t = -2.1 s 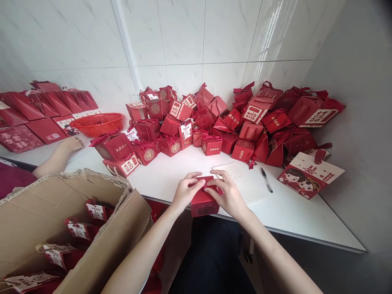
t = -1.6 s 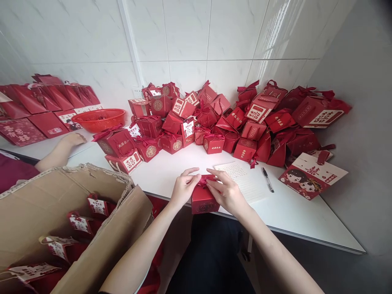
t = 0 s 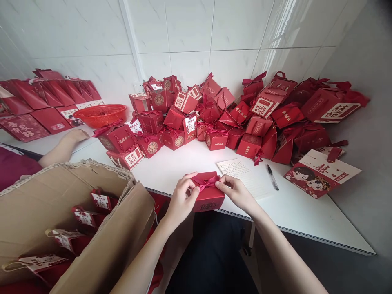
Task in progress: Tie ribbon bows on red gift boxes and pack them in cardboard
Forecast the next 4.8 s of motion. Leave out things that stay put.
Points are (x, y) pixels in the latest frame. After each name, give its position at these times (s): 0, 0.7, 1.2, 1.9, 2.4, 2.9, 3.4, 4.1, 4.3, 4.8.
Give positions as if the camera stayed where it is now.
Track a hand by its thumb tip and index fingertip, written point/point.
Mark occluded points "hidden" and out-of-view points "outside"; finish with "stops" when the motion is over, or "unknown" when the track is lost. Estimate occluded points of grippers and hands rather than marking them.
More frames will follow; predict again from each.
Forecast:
left hand: (197, 187)/(195, 195) (198, 185)/(196, 192) (197, 188)/(207, 184) (199, 189)/(212, 183) (199, 190)/(216, 181) (200, 187)/(213, 178) (200, 181)/(194, 191) (201, 183)/(199, 188) (204, 188)/(197, 179) (200, 183)/(202, 175)
right hand: (216, 182)/(221, 189) (219, 167)/(222, 173) (203, 169)/(204, 171) (225, 173)/(225, 186) (215, 163)/(216, 165) (213, 193)/(226, 198) (221, 181)/(227, 189) (229, 181)/(229, 185) (230, 187)/(228, 178) (212, 202)/(212, 220)

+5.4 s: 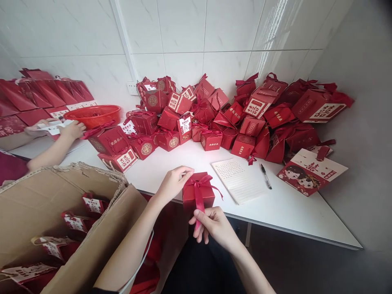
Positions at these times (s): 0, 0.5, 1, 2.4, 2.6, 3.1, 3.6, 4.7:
left hand: (192, 172)/(196, 173) (199, 184)/(198, 185) (201, 183)/(200, 185) (200, 182)/(200, 185) (201, 183)/(201, 184) (201, 181)/(201, 177) (190, 175)/(184, 188) (191, 177)/(189, 183)
right hand: (194, 208)/(189, 225) (229, 185)/(225, 197) (211, 199)/(216, 212) (230, 200)/(213, 210) (221, 195)/(222, 211) (225, 208)/(224, 217) (203, 170)/(214, 180) (215, 196)/(219, 166)

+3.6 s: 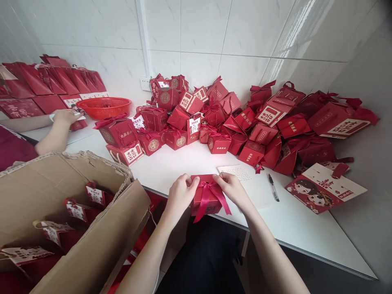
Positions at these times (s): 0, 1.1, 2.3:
red gift box with satin ribbon: (206, 195) (209, 194) (231, 207)
left hand: (198, 177)/(190, 189) (198, 178)/(196, 185) (202, 205)/(206, 205)
right hand: (212, 173)/(222, 185) (223, 202)/(228, 171) (227, 224)/(276, 199)

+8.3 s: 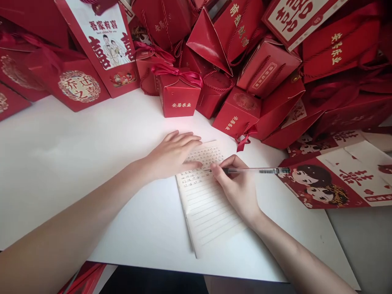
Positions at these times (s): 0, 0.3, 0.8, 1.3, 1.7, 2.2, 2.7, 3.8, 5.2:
red gift box with ribbon and cord handles: outside outside outside outside outside outside outside (129, 207) hidden
black and clear pen: (252, 171) (251, 177) (249, 177) (275, 171) (255, 178) (236, 182) stops
left hand: (202, 163)/(203, 145) (201, 163)/(203, 145) (201, 164)/(203, 145) (200, 164)/(202, 146) (193, 154)/(199, 148) (36, 49)/outside unknown
right hand: (213, 164)/(220, 172) (214, 169)/(231, 181) (215, 171)/(230, 182) (237, 157)/(246, 169) (249, 156)/(237, 144) (231, 152)/(226, 154) (231, 150)/(224, 156) (160, 212)/(162, 197) unknown

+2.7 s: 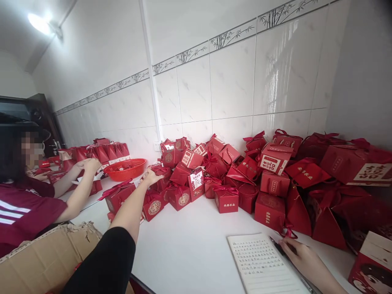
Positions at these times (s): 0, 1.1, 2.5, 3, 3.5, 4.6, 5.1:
red gift box with ribbon and cord handles: (159, 177) (214, 275) outside (205, 286) (202, 291) outside (199, 291)
left hand: (164, 175)/(150, 167) (191, 254)/(190, 260) (190, 173)/(199, 186) (178, 219)/(181, 215) (191, 282)/(172, 276) (182, 277)/(174, 292) (179, 278)/outside
right hand: (280, 239)/(279, 248) (238, 246)/(235, 253) (187, 180)/(206, 191) (224, 247)/(242, 275) (224, 273)/(221, 260) (209, 261)/(215, 274) (216, 279)/(222, 290)

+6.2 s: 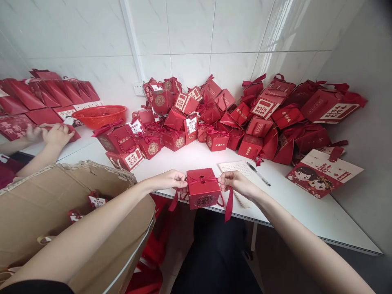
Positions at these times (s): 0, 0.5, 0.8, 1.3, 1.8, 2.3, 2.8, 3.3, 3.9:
left hand: (191, 186)/(179, 187) (193, 182)/(185, 185) (191, 185)/(190, 177) (193, 179)/(195, 180) (193, 175)/(194, 174) (203, 168)/(203, 167) (198, 180)/(198, 183) (204, 178)/(203, 182) (203, 171)/(205, 179)
right hand: (219, 180)/(222, 185) (202, 175)/(200, 177) (202, 176)/(196, 177) (202, 174)/(200, 173) (201, 174)/(200, 175) (200, 176)/(203, 171) (201, 173)/(207, 174) (204, 173)/(204, 173) (210, 176)/(209, 177)

